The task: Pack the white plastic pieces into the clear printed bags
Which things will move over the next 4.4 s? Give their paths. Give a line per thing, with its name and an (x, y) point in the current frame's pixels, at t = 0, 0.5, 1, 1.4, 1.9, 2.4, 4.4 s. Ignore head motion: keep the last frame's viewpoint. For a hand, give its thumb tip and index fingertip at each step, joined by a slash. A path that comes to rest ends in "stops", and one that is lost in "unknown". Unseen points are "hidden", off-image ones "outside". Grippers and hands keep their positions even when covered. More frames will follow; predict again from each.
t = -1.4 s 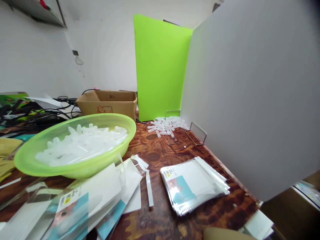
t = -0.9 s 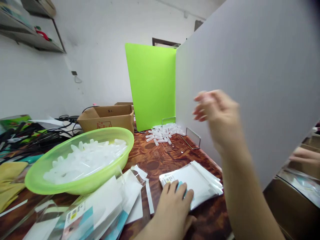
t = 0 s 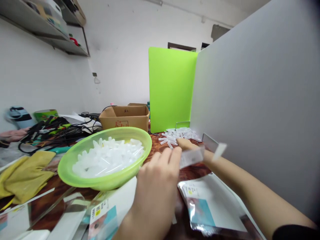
clear printed bag: (189, 158) (149, 124) (162, 137) (167, 141) (159, 136) (162, 137) (182, 174)
clear printed bag: (210, 203) (210, 203) (210, 203) (210, 203) (210, 203) (210, 203) (209, 163)
white plastic piece: hidden hidden (254, 144) (227, 147) (182, 145) hidden hidden
white plastic piece: hidden hidden (286, 157) (247, 156) (206, 153) (203, 152) outside
left hand: (166, 166)/(179, 153) (152, 140)/(146, 130) (161, 146)/(165, 131) (163, 151)/(182, 138) (165, 148)/(171, 130) (169, 151)/(177, 137) (186, 169)/(186, 161)

